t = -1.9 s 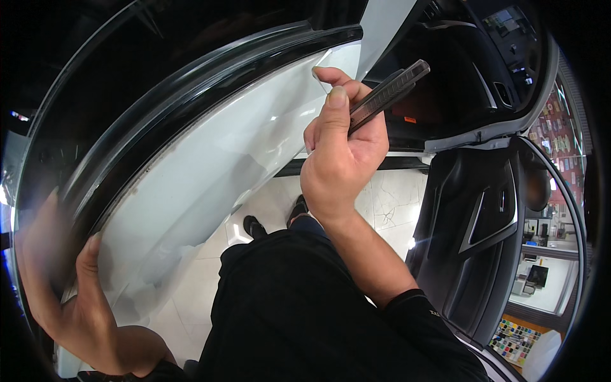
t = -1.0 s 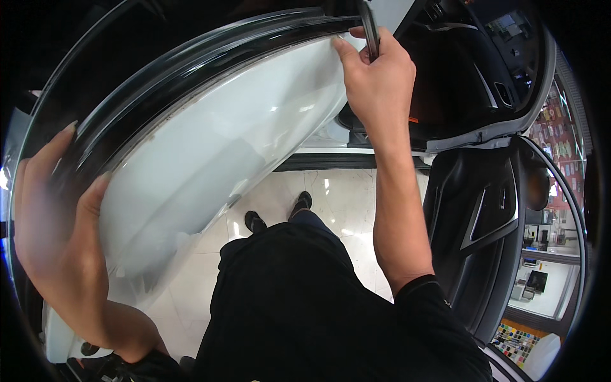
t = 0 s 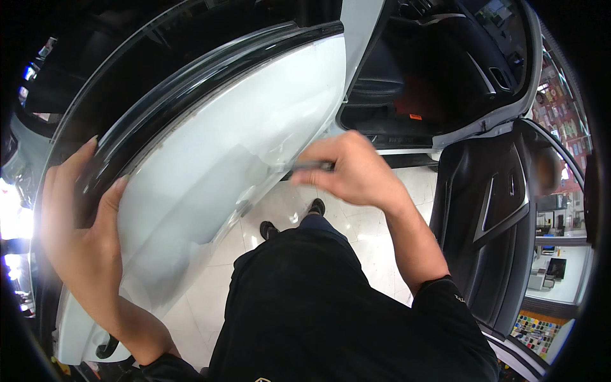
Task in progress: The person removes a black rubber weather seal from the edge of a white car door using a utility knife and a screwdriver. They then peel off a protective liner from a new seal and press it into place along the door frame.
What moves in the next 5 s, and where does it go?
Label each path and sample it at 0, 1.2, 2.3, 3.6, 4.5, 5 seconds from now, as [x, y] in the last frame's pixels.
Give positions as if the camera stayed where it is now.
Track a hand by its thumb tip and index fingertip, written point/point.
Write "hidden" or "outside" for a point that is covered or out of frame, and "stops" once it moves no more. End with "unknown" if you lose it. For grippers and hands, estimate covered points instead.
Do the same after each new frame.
dark metal snap-off utility knife: [315, 166] [348, 72] [328, 94] [326, 73] [323, 89] [306, 105]
left hand: [106, 181]/[91, 149] [80, 198]/[55, 165] [83, 209]/[59, 169] [53, 236]/[23, 234] [58, 228]/[34, 196] [63, 224]/[28, 202]
right hand: [301, 178]/[307, 167] [318, 77]/[304, 50] [315, 94]/[305, 49] [325, 78]/[315, 37] [333, 76]/[306, 47] [323, 84]/[304, 42]

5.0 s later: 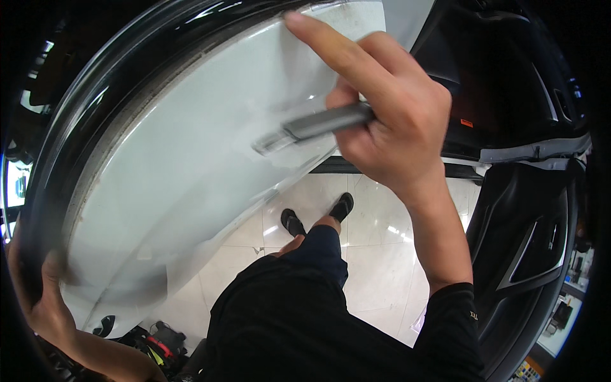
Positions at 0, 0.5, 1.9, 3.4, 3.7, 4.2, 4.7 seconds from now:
dark metal snap-off utility knife: [320, 124] [395, 73] [265, 145] [408, 52] [383, 56] [385, 66] [373, 67]
right hand: [355, 86]/[318, 10] [365, 69]/[355, 5] [312, 103]/[255, 54] [434, 67]/[406, 67] [398, 50]/[381, 70] [400, 57]/[387, 84] [385, 63]/[371, 83]

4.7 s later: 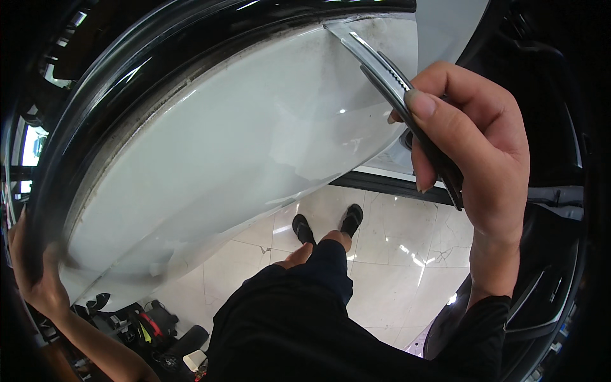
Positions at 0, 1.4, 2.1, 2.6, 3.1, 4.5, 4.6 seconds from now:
dark metal snap-off utility knife: [401, 100] [395, 97] [385, 100] [395, 98] [396, 98] [386, 93] [384, 94]
right hand: [415, 99]/[397, 117] [411, 98]/[384, 112] [404, 99]/[371, 118] [413, 100]/[387, 115] [405, 95]/[382, 107] [411, 87]/[380, 111] [406, 87]/[375, 112]

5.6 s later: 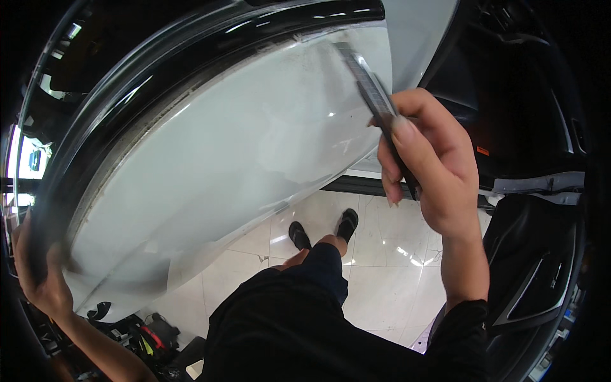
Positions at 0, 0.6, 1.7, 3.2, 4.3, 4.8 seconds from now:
dark metal snap-off utility knife: [382, 109] [400, 76] [376, 40] [393, 47] [399, 39] [393, 35]
left hand: [47, 244]/[29, 218] [66, 230]/[44, 201] [69, 234]/[46, 204] [71, 228]/[47, 197] stops
right hand: [400, 122]/[374, 123] [332, 92]/[334, 48] [329, 60]/[325, 59] [336, 53]/[336, 60] [343, 50]/[346, 56] [347, 49]/[346, 61]

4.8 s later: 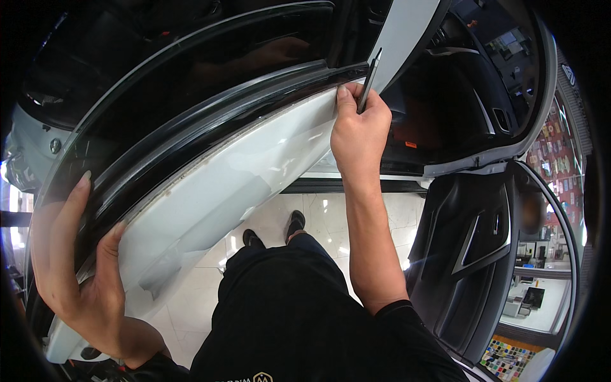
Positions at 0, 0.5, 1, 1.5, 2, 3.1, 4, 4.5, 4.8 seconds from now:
dark metal snap-off utility knife: [368, 83] [364, 83] [375, 93] [371, 90] [374, 89] [357, 87] [167, 162] hidden hidden
left hand: [103, 225]/[85, 184] [103, 228]/[83, 185] [105, 229]/[84, 185] [102, 227]/[85, 187] [96, 221]/[76, 177] [98, 221]/[76, 178] [90, 210]/[52, 203] [328, 103]/[314, 101] [321, 94]/[307, 96]
right hand: [343, 89]/[338, 95] [340, 92]/[334, 98] [336, 94]/[340, 93] [336, 94]/[335, 95] [339, 89]/[338, 90] [332, 89]/[326, 95] [202, 113]/[178, 112] unknown

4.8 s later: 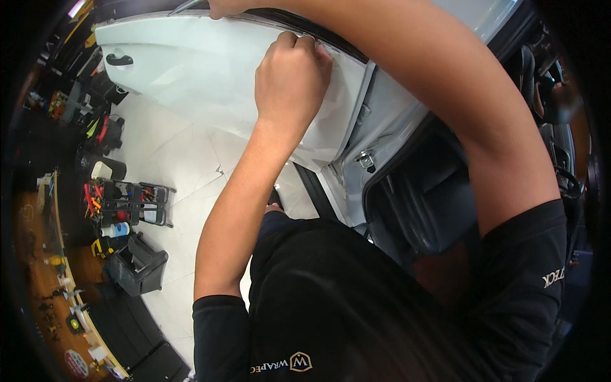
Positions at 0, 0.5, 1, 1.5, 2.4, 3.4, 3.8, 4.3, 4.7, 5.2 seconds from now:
left hand: [321, 50]/[311, 44] [314, 51]/[307, 54] [304, 47]/[299, 45] [313, 53]/[301, 44] [302, 46]/[298, 48] [314, 51]/[294, 41] [305, 40]/[300, 40] [276, 33]/[275, 34] [272, 34]/[269, 35] [304, 45]/[296, 41]

